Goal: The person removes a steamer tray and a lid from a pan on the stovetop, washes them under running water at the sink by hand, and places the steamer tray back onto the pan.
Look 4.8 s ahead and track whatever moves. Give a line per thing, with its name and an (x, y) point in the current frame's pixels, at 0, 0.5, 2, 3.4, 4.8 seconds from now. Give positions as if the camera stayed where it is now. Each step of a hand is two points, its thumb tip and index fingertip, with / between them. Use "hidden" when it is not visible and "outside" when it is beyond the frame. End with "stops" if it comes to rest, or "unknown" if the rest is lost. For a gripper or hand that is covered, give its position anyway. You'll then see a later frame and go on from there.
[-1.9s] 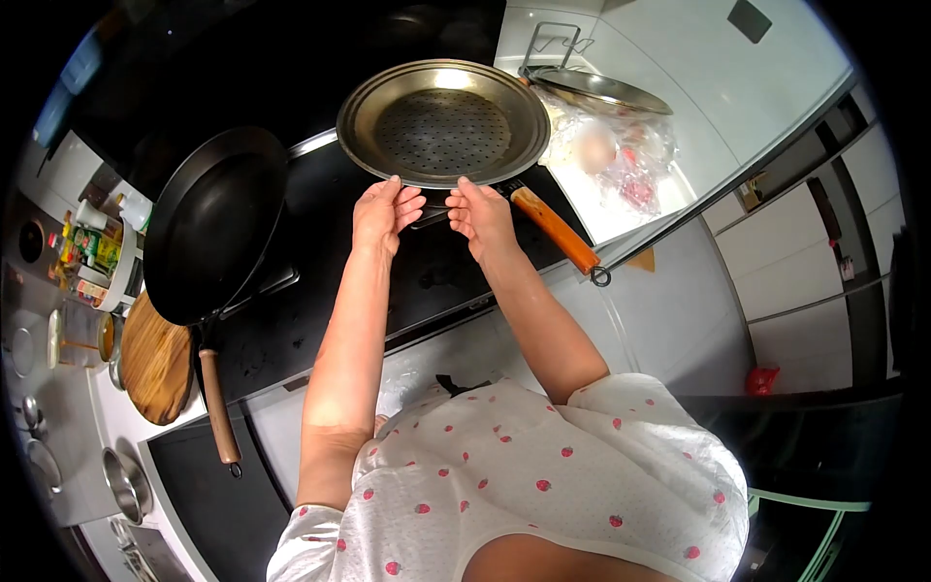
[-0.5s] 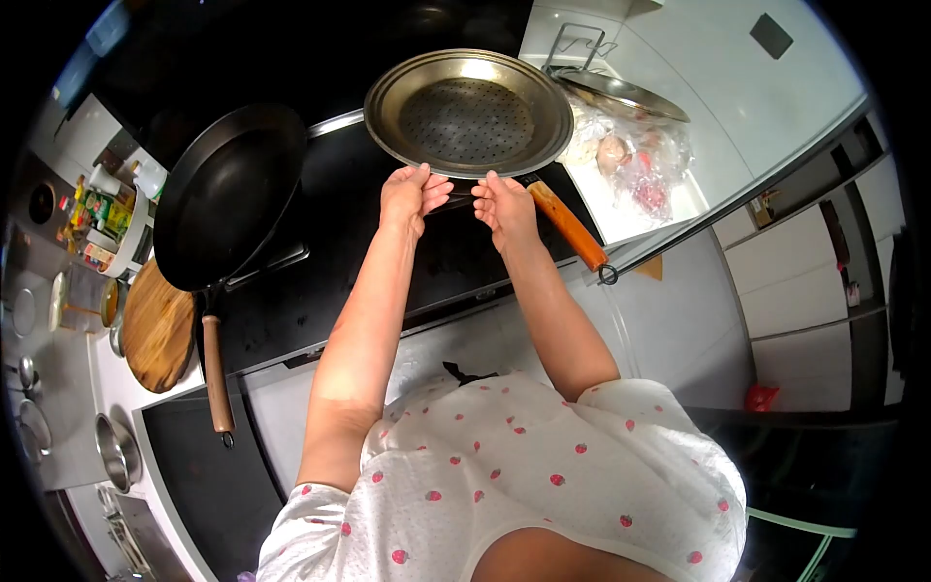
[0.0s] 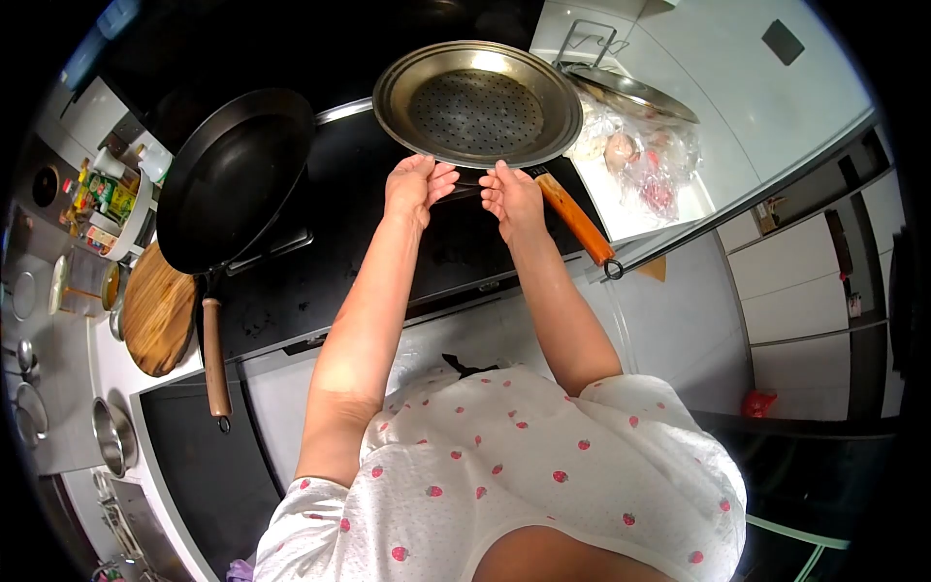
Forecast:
perforated steel steamer tray: (477, 106) (474, 107) (497, 94) (497, 87) (493, 95)
left hand: (429, 155)/(435, 159) (430, 151)/(439, 158) (447, 128)/(452, 137) (426, 111)/(446, 125) (442, 139)/(427, 127)
right hand: (501, 162)/(493, 173) (499, 182)/(495, 180) (578, 109)/(577, 118) (588, 103)/(577, 100) (571, 120)/(567, 109)

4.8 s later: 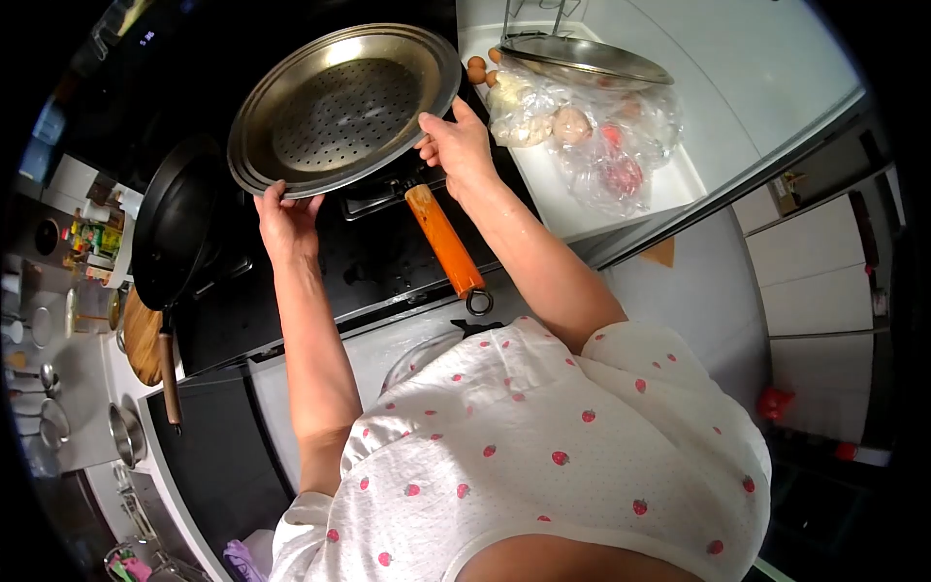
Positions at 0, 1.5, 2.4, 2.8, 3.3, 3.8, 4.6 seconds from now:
perforated steel steamer tray: (345, 111) (363, 109) (367, 116) (370, 114) (375, 113) (375, 113) (360, 116)
black pan with orange handle: (393, 172) (393, 172) (393, 172) (393, 172) (393, 172) (415, 187) (402, 177)
left hand: (284, 182)/(274, 172) (310, 167)/(309, 165) (318, 181)/(314, 179) (326, 177)/(321, 183) (397, 178)/(415, 203) (358, 170)/(392, 197) (298, 187)/(285, 178)
right hand: (422, 118)/(425, 103) (444, 111)/(449, 107) (439, 132)/(447, 123) (436, 133)/(451, 119) (423, 176)/(425, 192) (427, 215)/(423, 213) (426, 168)/(412, 153)

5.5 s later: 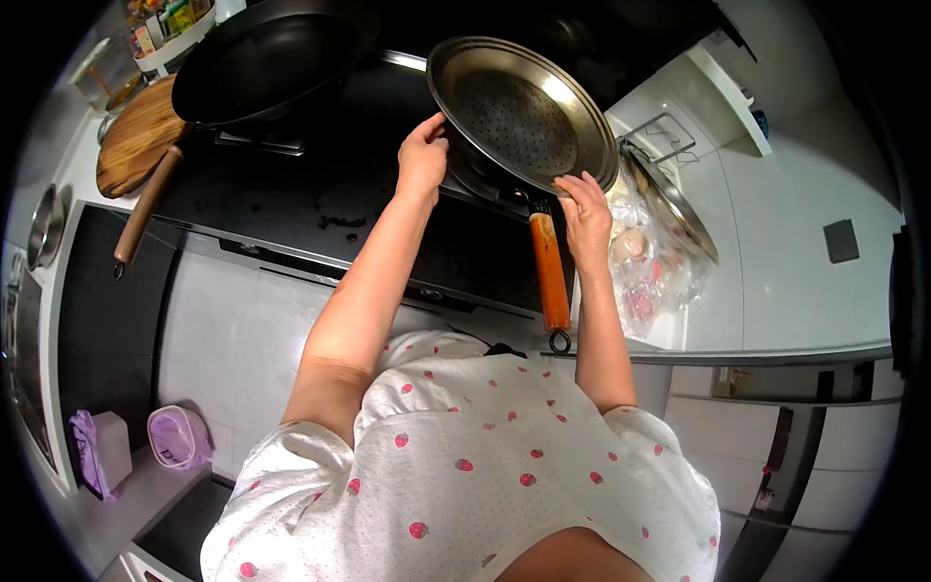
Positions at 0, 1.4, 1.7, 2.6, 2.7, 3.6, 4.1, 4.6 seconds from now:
perforated steel steamer tray: (519, 118) (544, 89) (541, 95) (526, 125) (526, 125) (532, 126) (531, 126) (536, 134)
black pan with orange handle: (512, 183) (512, 183) (512, 183) (512, 183) (512, 183) (512, 183) (512, 183) (530, 208)
left hand: (446, 143)/(447, 118) (445, 146)/(447, 116) (444, 144)/(446, 115) (456, 121)/(448, 112) (455, 125)/(447, 113) (465, 137)/(453, 118) (468, 145)/(453, 130) (549, 225)/(544, 236)
right hand: (563, 198)/(561, 183) (604, 173)/(603, 164) (598, 175)/(598, 166) (571, 203)/(571, 191) (570, 204)/(571, 192) (569, 211)/(572, 194) (576, 212)/(578, 193) (554, 257)/(536, 267)

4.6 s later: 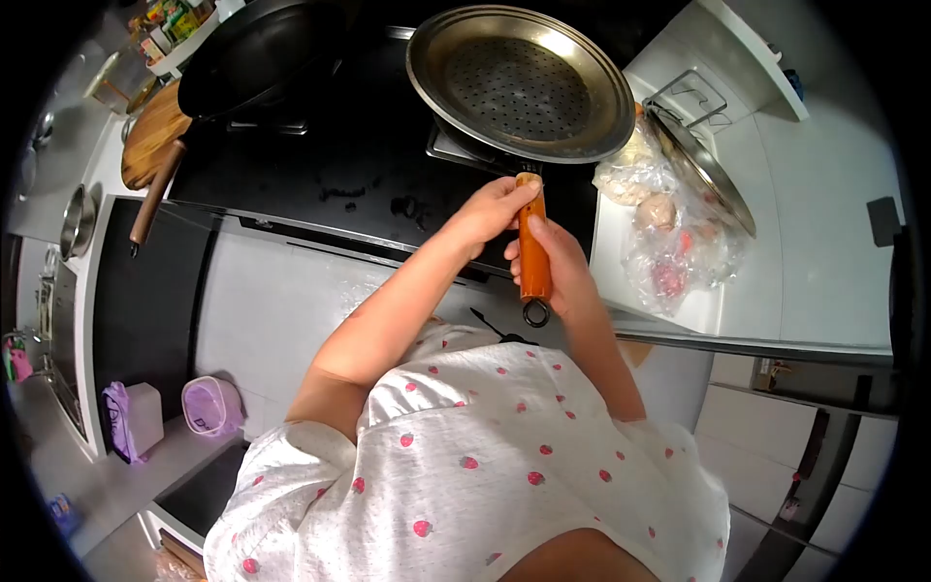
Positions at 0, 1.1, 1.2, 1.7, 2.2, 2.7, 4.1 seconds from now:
left hand: (534, 181)/(535, 195) (524, 170)/(530, 189) (522, 171)/(527, 188) (521, 180)/(526, 195) (487, 155)/(458, 136) (427, 139)/(440, 135) (159, 144)/(185, 149)
right hand: (536, 214)/(521, 228) (520, 203)/(509, 213) (517, 204)/(505, 215) (520, 214)/(502, 226) (551, 197)/(563, 181) (520, 193)/(528, 161) (138, 193)/(145, 189)

